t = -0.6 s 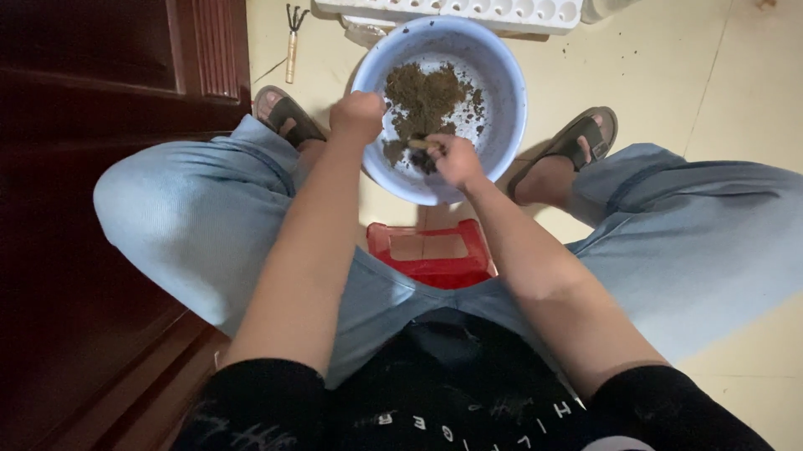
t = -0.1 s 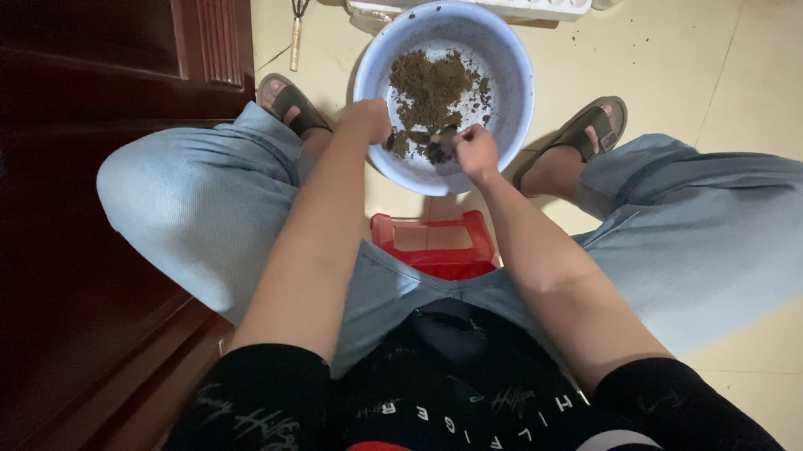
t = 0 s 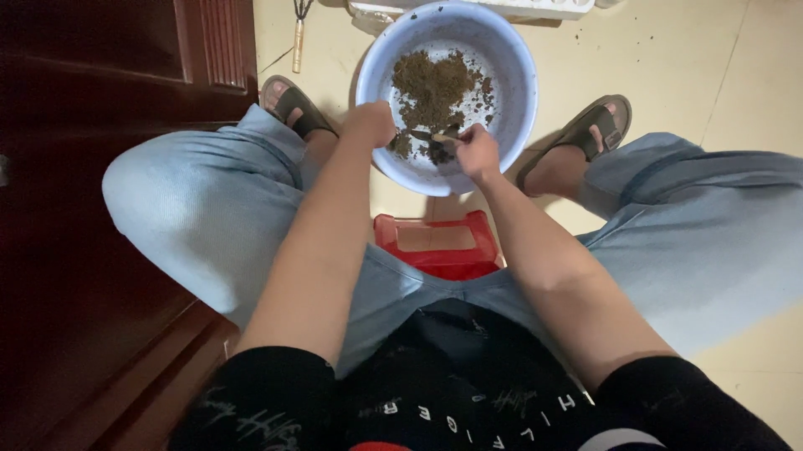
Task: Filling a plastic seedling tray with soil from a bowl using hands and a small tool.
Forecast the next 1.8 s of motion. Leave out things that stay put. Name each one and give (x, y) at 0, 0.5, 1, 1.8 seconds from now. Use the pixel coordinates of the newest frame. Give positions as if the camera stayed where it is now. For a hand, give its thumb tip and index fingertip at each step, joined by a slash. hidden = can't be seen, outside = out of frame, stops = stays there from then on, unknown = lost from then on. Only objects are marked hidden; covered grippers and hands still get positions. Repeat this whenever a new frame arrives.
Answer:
small trowel with wooden handle: (435, 138) (432, 154) (436, 155) (423, 158)
small dark-bladed garden spade: (393, 142) (402, 146) (409, 144) (409, 115)
left hand: (387, 124)/(382, 124) (398, 126)/(392, 126) (414, 128)/(403, 134) (403, 81)/(411, 91)
right hand: (456, 142)/(457, 141) (459, 166)/(465, 169) (465, 158)/(465, 165) (458, 157)/(458, 171)

